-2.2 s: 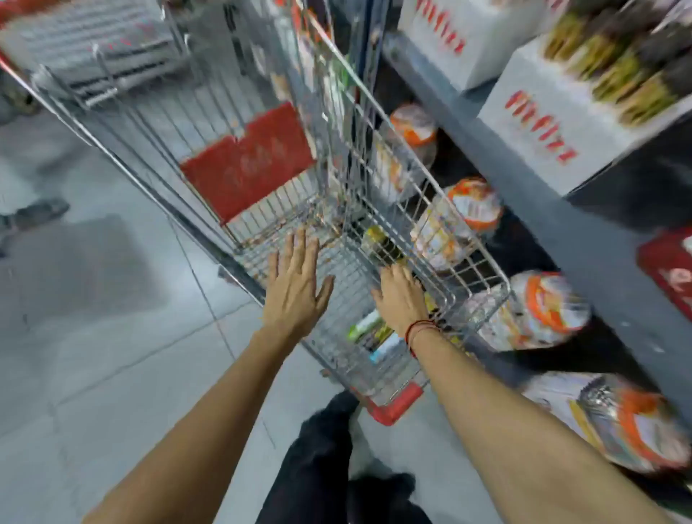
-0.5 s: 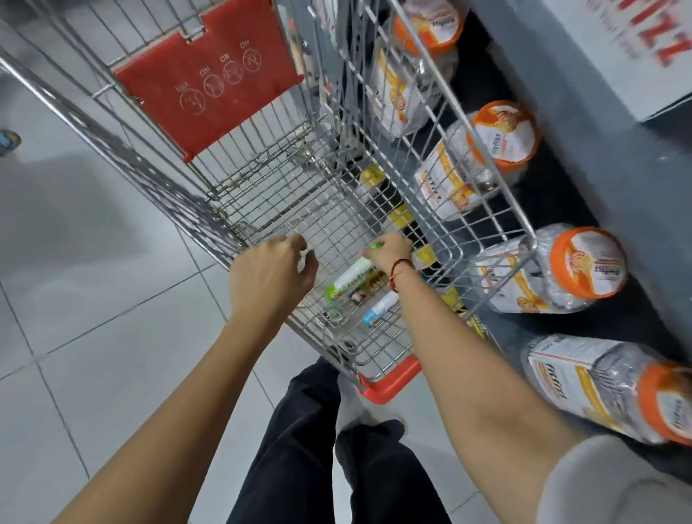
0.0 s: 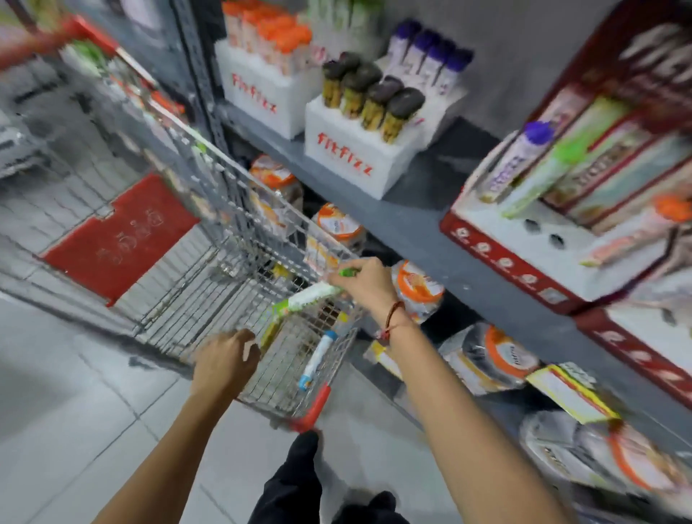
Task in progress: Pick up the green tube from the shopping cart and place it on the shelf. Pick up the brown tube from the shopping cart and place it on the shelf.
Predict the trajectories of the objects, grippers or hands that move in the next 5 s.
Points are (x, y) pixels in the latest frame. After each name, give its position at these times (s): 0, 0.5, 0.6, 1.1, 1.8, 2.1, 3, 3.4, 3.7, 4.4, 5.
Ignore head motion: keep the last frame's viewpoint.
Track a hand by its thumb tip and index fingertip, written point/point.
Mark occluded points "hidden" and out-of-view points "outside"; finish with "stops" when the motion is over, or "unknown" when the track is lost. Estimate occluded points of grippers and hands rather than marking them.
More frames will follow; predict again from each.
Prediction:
green-capped white tube: (314, 293) (547, 314) (599, 324) outside outside outside outside outside stops
brown tube with dark cap: (270, 332) (270, 332) (270, 332) (270, 332) (270, 332) (270, 332) (270, 332) (270, 332) (270, 332) (270, 332) (248, 321)
left hand: (250, 350)/(249, 341) (420, 296)/(418, 274) (451, 295)/(448, 270) (504, 317)/(496, 297) (493, 316)/(491, 294) (506, 310)/(493, 293) (497, 317)/(496, 295) (475, 298)/(474, 278) (356, 278)/(353, 264) (224, 326)/(222, 321) (220, 323)/(219, 325)
right hand: (323, 276)/(335, 280) (549, 282)/(562, 294) (601, 291)/(611, 298) outside outside outside outside outside (426, 243)/(434, 231) (276, 322)/(273, 321) (277, 314)/(269, 303)

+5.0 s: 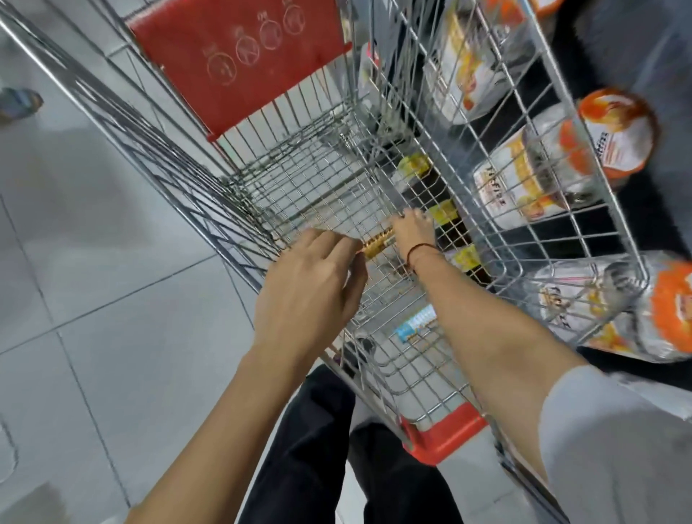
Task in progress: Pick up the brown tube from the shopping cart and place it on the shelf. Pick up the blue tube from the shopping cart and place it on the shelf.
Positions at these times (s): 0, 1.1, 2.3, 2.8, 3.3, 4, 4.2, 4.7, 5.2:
brown tube with dark cap: (377, 243) outside hidden hidden outside outside outside outside outside
left hand: (358, 255)/(352, 253) (618, 328)/(634, 310) outside outside outside outside outside outside/(672, 276) (412, 316)/(397, 294)
right hand: (401, 233)/(393, 213) outside unknown

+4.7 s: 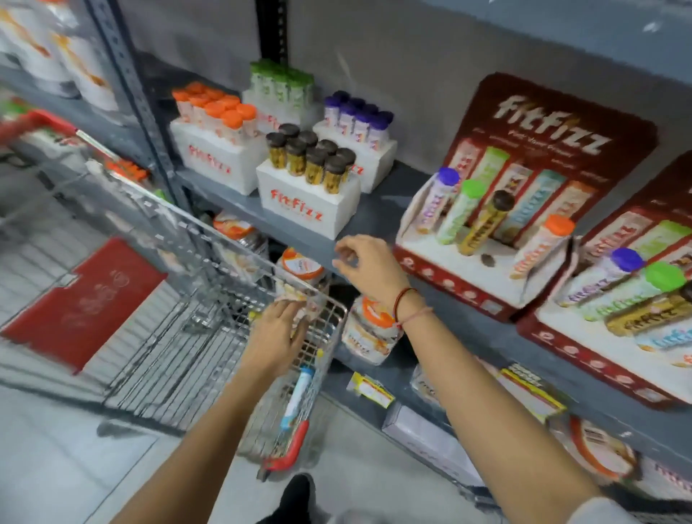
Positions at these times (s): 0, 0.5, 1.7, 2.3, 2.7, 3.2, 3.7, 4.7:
blue-capped light blue tube: (296, 398) (296, 398) (293, 420) (283, 414) (274, 367) (375, 279) (560, 281) (543, 241)
left hand: (308, 316)/(304, 307) (240, 391)/(233, 388) (235, 393)/(228, 399) (235, 397)/(228, 401) (239, 398)/(234, 387) (334, 317)/(329, 294) (450, 339)/(455, 317) (429, 341)/(449, 315)
right hand: (336, 259)/(337, 251) (273, 359)/(276, 360) (296, 378)/(305, 366) (276, 384)/(286, 375) (268, 340)/(282, 329) (369, 257)/(384, 240) (570, 250)/(564, 221) (562, 208)/(557, 207)

